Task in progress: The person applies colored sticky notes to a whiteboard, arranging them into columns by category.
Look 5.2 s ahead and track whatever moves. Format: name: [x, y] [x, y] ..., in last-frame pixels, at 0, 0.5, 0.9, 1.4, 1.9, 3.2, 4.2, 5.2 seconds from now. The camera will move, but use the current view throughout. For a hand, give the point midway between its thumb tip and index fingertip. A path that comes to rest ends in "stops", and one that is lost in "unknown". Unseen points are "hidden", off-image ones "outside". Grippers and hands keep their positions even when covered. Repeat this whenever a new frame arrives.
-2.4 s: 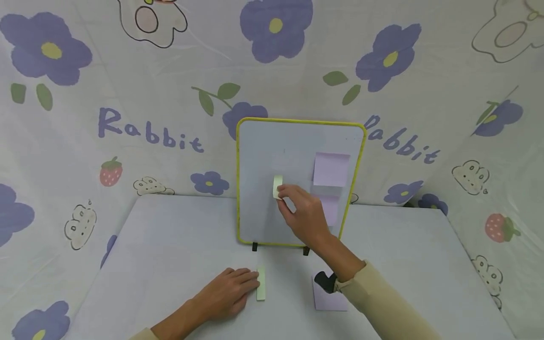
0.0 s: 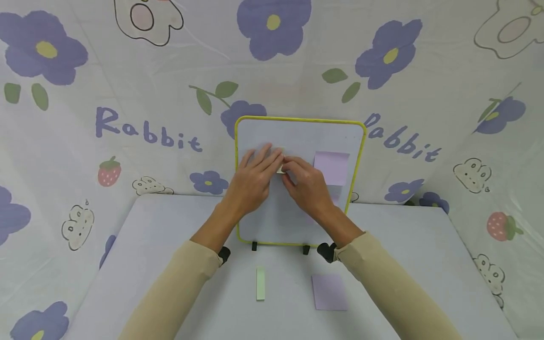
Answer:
left hand: [279, 164] [279, 166] [278, 166] [278, 170] [277, 175] [257, 236] [257, 273] [259, 277]
right hand: [287, 172] [286, 165] [287, 167] [286, 166] [284, 170] [274, 246] [266, 281] [264, 286]

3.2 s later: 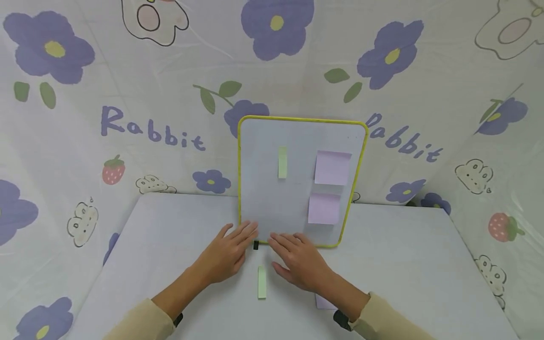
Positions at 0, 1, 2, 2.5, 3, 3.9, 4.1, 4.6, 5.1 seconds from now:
narrow light green sticky note: [262, 282] [261, 284] [260, 284] [260, 281] [260, 283] [261, 280] [262, 275] [269, 238] [274, 206]
left hand: [258, 235] [259, 272] stops
right hand: [275, 244] [268, 280] [265, 284] [266, 281] [269, 276] [268, 275] [269, 270] [275, 238] [280, 211]

